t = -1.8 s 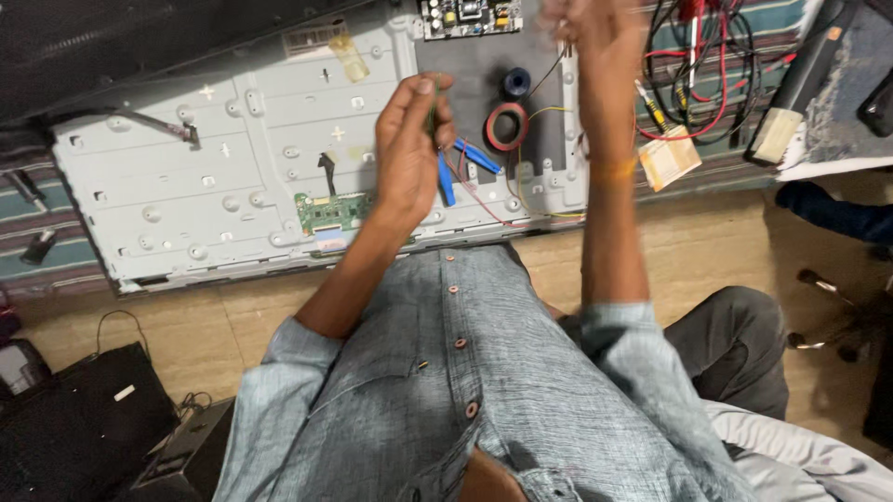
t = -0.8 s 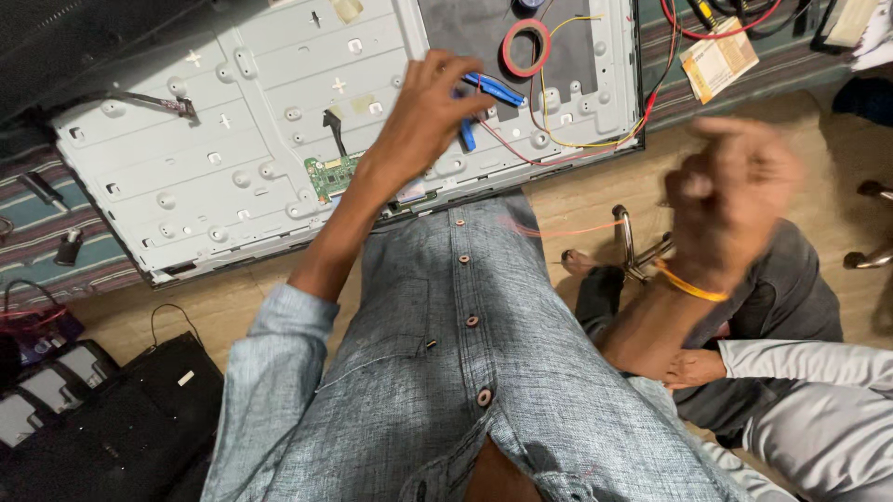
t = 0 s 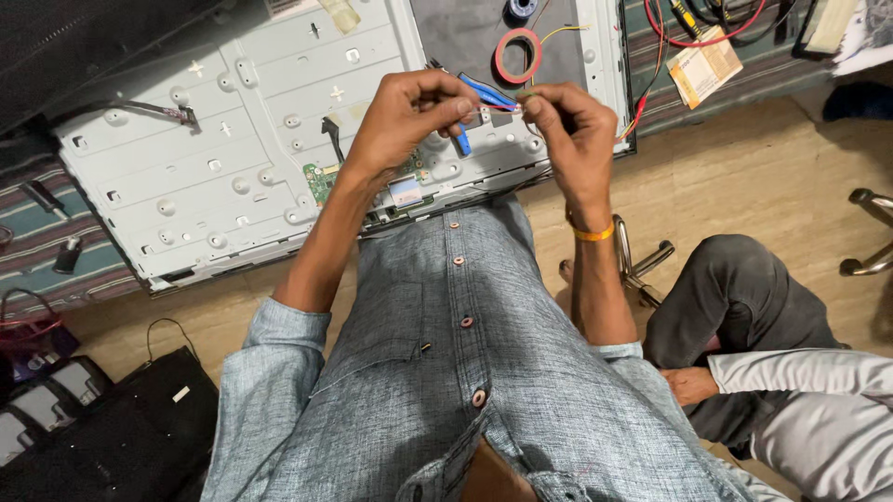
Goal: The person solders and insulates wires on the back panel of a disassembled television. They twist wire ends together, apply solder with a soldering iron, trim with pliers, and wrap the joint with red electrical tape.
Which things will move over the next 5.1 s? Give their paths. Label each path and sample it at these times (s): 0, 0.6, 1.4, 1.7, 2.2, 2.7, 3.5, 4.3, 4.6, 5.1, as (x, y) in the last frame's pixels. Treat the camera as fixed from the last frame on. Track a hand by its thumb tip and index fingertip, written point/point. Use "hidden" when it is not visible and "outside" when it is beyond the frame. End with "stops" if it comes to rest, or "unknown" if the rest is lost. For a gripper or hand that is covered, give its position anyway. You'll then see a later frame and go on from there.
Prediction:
bunch of thin red, brown and yellow wires: (505, 112) (515, 109) (505, 109) (507, 111) (496, 98) (490, 106) (480, 115) (486, 126) stops
left hand: (467, 103)/(475, 98) (471, 110)/(490, 83) (482, 116)/(486, 117) (476, 128)/(486, 130) (465, 92)/(475, 83) (475, 99)/(486, 83) (470, 119)/(472, 110) (460, 135)/(472, 112) (476, 137)/(472, 117) (474, 132)/(463, 122)
right hand: (531, 100)/(524, 93) (539, 94)/(530, 89) (534, 81)/(528, 85) (544, 72)/(538, 76) (526, 97)/(534, 100) (499, 110)/(508, 112) (490, 120)/(487, 102) (490, 127)/(491, 114) stops

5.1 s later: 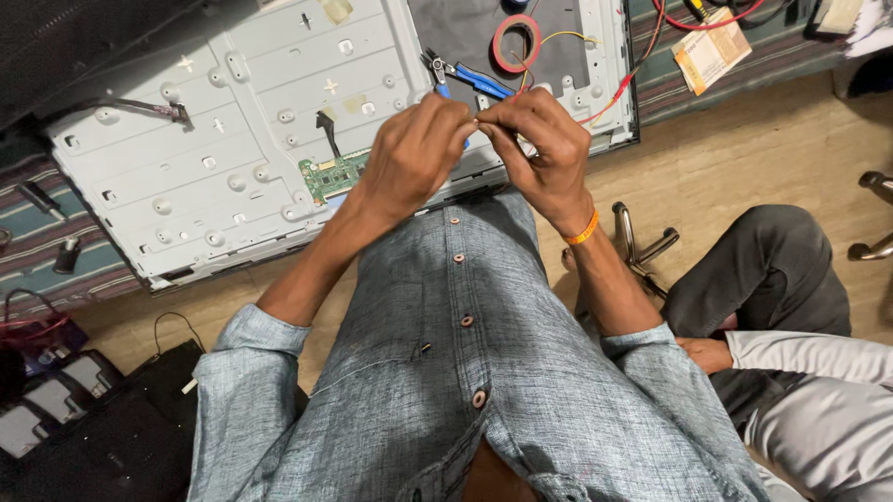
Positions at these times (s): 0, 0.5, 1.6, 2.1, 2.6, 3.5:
bunch of thin red, brown and yellow wires: (480, 123) (481, 120) (460, 131) (470, 137) (511, 137) (496, 126)
left hand: (473, 125)/(462, 115) (457, 137)/(463, 113) (452, 138)/(451, 131) (462, 143)/(454, 130) (508, 162)/(500, 139) (444, 127)/(455, 136)
right hand: (488, 124)/(486, 111) (485, 123)/(486, 114) (469, 135)/(466, 122) (477, 137)/(475, 127) (523, 80)/(518, 73) (514, 114)/(506, 65)

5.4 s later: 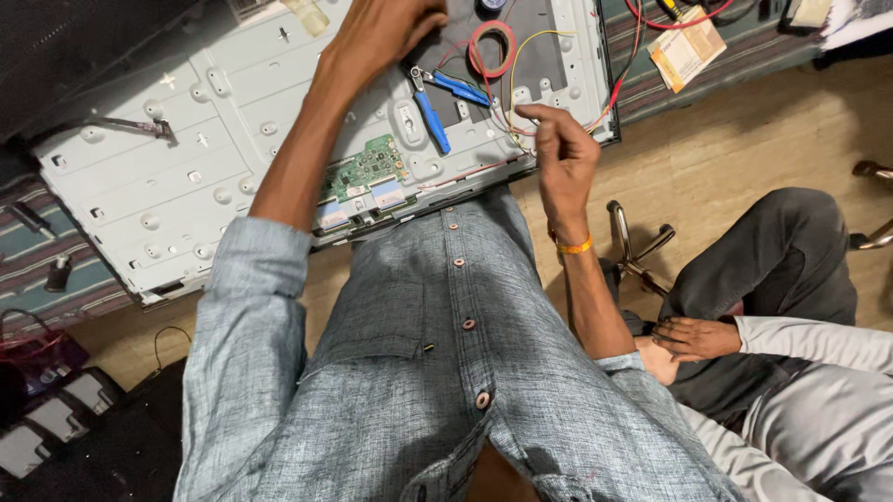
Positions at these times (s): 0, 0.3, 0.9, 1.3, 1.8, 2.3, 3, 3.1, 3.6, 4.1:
bunch of thin red, brown and yellow wires: (505, 112) (498, 100) (457, 91) (465, 92) (464, 96) (450, 130) (464, 119) (463, 122) stops
right hand: (541, 119)/(524, 111) (530, 102)/(523, 99) (470, 89)/(470, 85) (474, 93)/(476, 87) (476, 96)/(478, 85) (456, 137)/(461, 133) (470, 122)/(475, 112) (469, 127)/(474, 118) (471, 139)/(475, 134) (469, 135)/(470, 118)

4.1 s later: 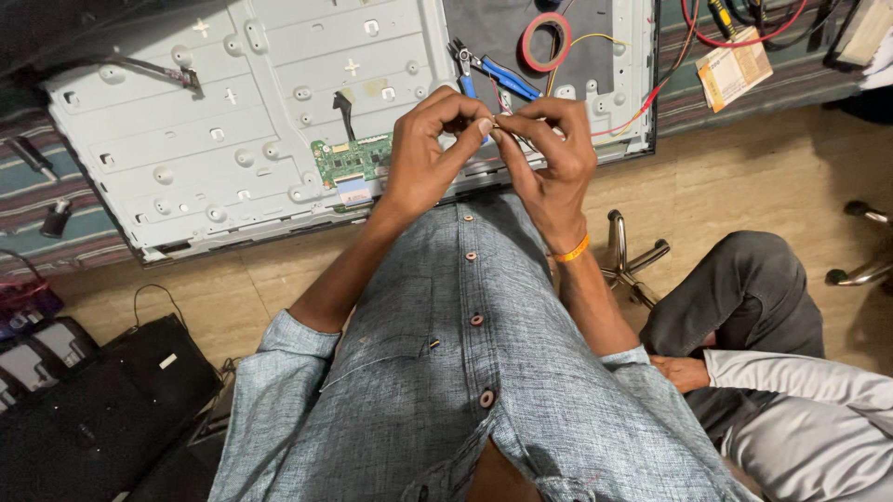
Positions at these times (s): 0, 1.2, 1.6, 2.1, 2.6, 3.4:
bunch of thin red, brown and yellow wires: (495, 125) (497, 137) stops
left hand: (484, 124)/(483, 123) (467, 142)/(475, 113) (482, 154)/(473, 145) (475, 142)/(472, 139) (476, 150)/(480, 129) (479, 140)/(475, 134)
right hand: (499, 133)/(504, 115) (504, 142)/(502, 129) (499, 147)/(495, 134) (499, 148)/(496, 133) (504, 144)/(500, 128) (498, 142)/(496, 125)

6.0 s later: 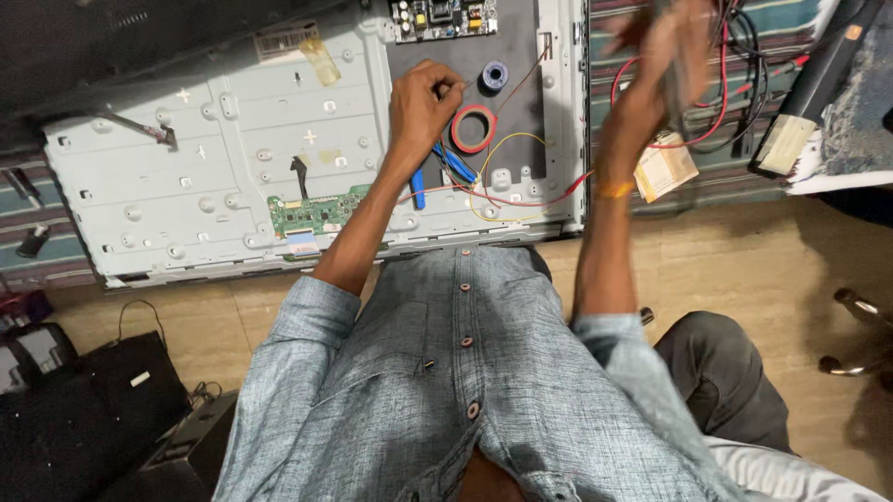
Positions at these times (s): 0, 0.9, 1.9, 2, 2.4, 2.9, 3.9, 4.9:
bunch of thin red, brown and yellow wires: (460, 165) (448, 164) (448, 165) (448, 164) (446, 164) (436, 151) (459, 139) (452, 155)
grey soldering iron: (673, 70) (502, 136) (502, 136) (502, 136) (503, 136) (542, 134) (518, 124) (498, 140)
left hand: (462, 80)/(459, 80) (462, 79)/(458, 79) (462, 78)/(458, 77) (462, 77)/(458, 76) (460, 79)/(456, 76) (416, 84)/(426, 86) (467, 117)/(471, 115) (470, 70)/(464, 67)
right hand: (660, 12)/outside (490, 131)/(502, 118) (489, 131)/(501, 118) (489, 130)/(501, 117) (491, 129)/(503, 117) (520, 122)/(530, 107) (484, 109)/(500, 98) (489, 135)/(501, 121)

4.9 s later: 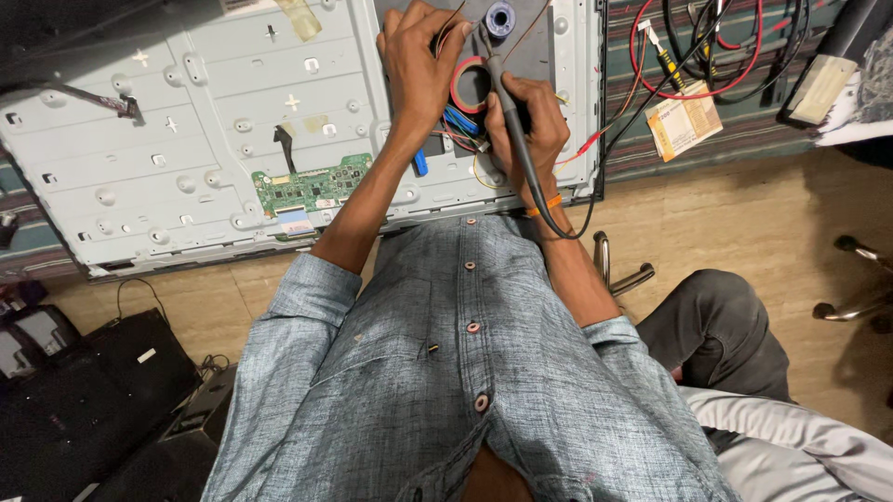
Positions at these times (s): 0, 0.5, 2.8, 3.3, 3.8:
bunch of thin red, brown and yellow wires: (453, 119) (453, 119) (459, 100) (506, 138) (404, 434)
left hand: (472, 19)/(465, 16) (472, 21)/(465, 20) (431, 43)/(449, 27) (491, 89)/(521, 56) outside/(397, 427)
right hand: (494, 95)/(508, 79) (492, 93)/(505, 74) outside (544, 155)/(535, 140) (460, 454)/(458, 432)

